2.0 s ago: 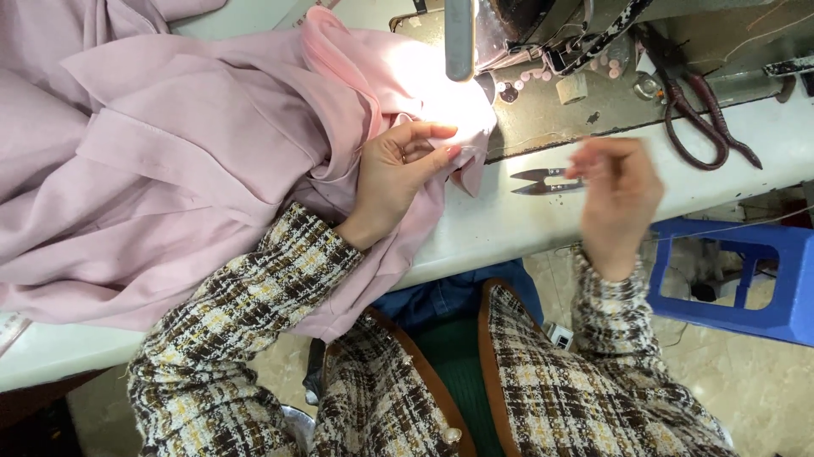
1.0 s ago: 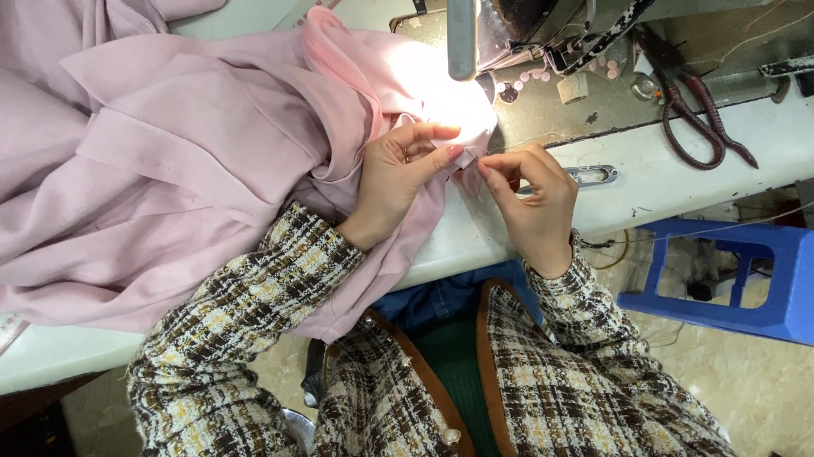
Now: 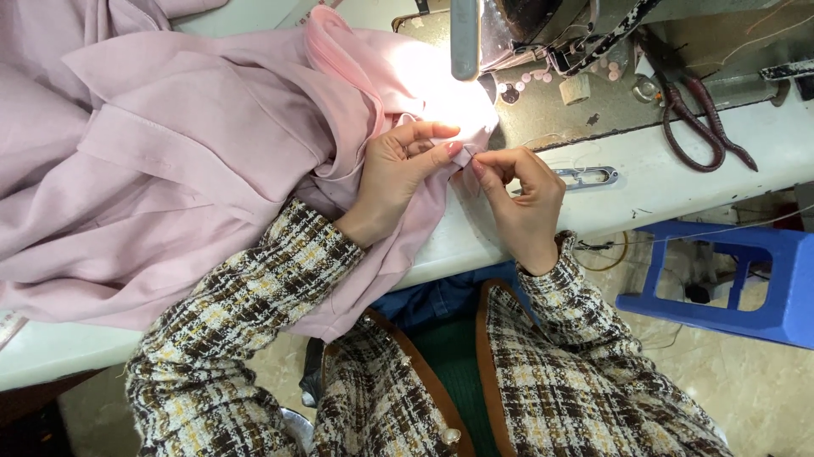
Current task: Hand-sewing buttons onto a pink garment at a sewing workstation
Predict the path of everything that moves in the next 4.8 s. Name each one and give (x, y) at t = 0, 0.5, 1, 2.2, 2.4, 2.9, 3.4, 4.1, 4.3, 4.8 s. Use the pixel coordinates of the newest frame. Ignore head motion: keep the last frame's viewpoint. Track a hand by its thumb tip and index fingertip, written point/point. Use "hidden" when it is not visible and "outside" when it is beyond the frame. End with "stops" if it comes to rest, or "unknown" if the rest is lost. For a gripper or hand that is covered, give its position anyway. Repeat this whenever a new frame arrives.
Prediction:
sewing needle with thread: (471, 154) (470, 153) (470, 152) (471, 147) (470, 150) (486, 203) (489, 177) (623, 132) (782, 104) (504, 141)
left hand: (460, 143)/(458, 126) (459, 140)/(457, 123) (461, 140)/(459, 123) (467, 155)/(468, 136) (469, 157)/(472, 138) (465, 151)/(466, 130) (465, 150)/(463, 129) (455, 151)/(468, 134) (451, 145)/(461, 129) (451, 140)/(460, 127)
right hand: (474, 161)/(476, 157) (474, 160)/(476, 155) (474, 158)/(477, 155) (514, 146)/(506, 135) (481, 147)/(480, 140) (504, 191)/(503, 192) (487, 176)/(504, 164) (677, 125)/(676, 114) (811, 129)/(803, 116) (509, 149)/(509, 131)

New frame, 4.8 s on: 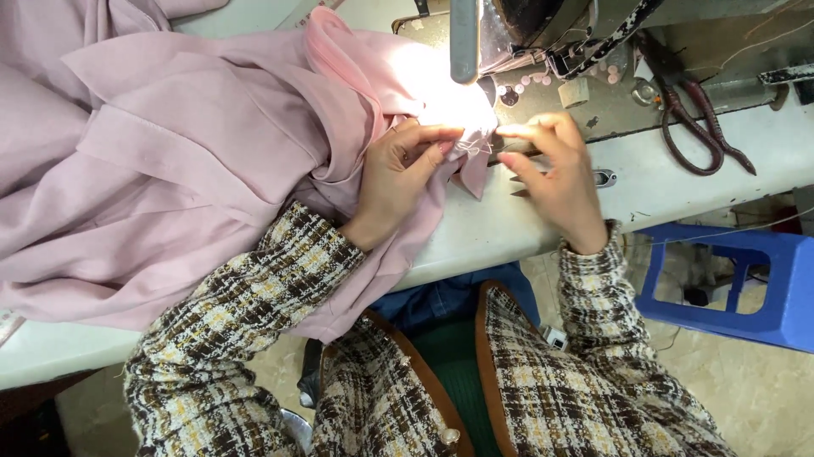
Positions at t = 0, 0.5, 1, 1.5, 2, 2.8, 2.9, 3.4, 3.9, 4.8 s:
metal thread snips: (567, 182) (567, 182) (567, 182) (567, 182) (567, 182) (591, 163) (607, 153) (696, 152) (512, 161) (499, 155)
sewing needle with thread: (502, 142) (525, 160) (603, 186) (709, 186) (708, 230) hidden hidden hidden (462, 163) (462, 167)
left hand: (449, 141)/(458, 129) (449, 140)/(458, 126) (450, 146)/(460, 131) (449, 146)/(459, 132) (467, 177)/(483, 164) (458, 154)/(457, 152) (458, 154)/(457, 151) (450, 144)/(446, 151) (466, 159)/(466, 158) (468, 164)/(470, 164)
right hand: (507, 150)/(507, 133) (533, 164)/(539, 168) (660, 157)/(664, 178) (766, 187)/(754, 185) (745, 233)/(766, 234) (586, 165)/(591, 173) (604, 161)/(612, 175) (685, 154)/(705, 138) (496, 175)/(509, 161) (486, 167)/(501, 165)

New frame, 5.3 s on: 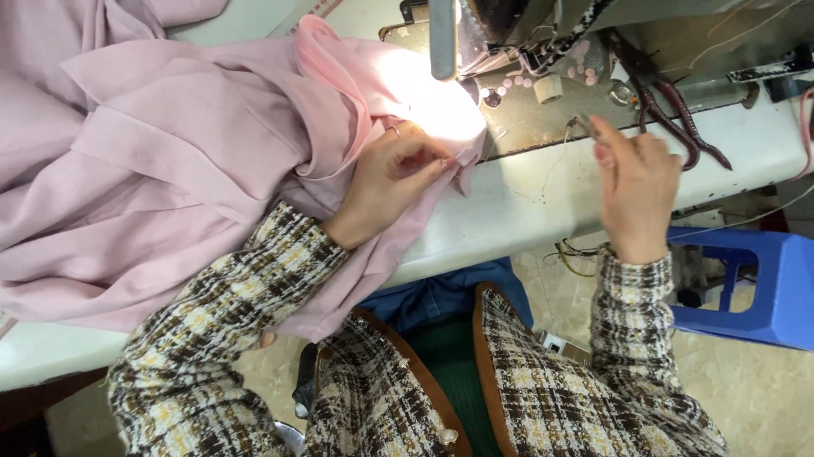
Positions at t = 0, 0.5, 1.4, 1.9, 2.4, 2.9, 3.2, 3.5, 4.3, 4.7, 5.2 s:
metal thread snips: (598, 133) (629, 145) stops
sewing needle with thread: (450, 161) (449, 175) (465, 167) (470, 168) (482, 171) (491, 176) (478, 171) (485, 176) (478, 182) (480, 170) (474, 188)
left hand: (450, 162)/(451, 160) (448, 175)/(453, 173) (455, 174)/(461, 168) (454, 176)/(466, 171) (479, 190)/(481, 185) (487, 193)/(491, 188) (471, 189)/(477, 187) (471, 186)/(479, 184) (474, 173)/(483, 173) (444, 159)/(453, 158) (466, 178)/(475, 173)
right hand: (599, 143)/(597, 121) (505, 187)/(467, 135) (506, 198)/(516, 168) (469, 170)/(476, 157) (489, 164)/(496, 157) (494, 168)/(486, 169) (483, 160)/(488, 161) (490, 158)/(500, 171) (474, 191)/(502, 204) (512, 170)/(546, 177) (461, 233)/(477, 159)

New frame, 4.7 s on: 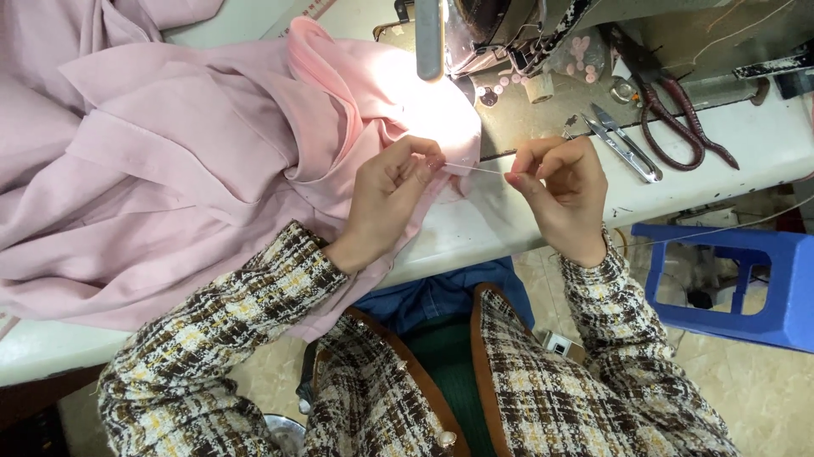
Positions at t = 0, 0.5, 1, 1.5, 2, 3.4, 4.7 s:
metal thread snips: (625, 143) (625, 143) (625, 143) (625, 143) (614, 132) (490, 154) (588, 129)
sewing needle with thread: (473, 169) (467, 187) (451, 172) (503, 165) (473, 151) (479, 154) (460, 195)
left hand: (437, 158)/(446, 156) (456, 177)/(467, 172) (372, 118)/(381, 122) (378, 123)/(390, 116) (460, 155)/(470, 146) (465, 160)/(476, 151) (456, 154)/(474, 132)
right hand: (507, 168)/(541, 176) (455, 233)/(471, 158) (602, 138)/(600, 134) (755, 110)/(756, 116) (602, 131)/(617, 116) (480, 162)/(490, 184) (467, 229)/(453, 202)

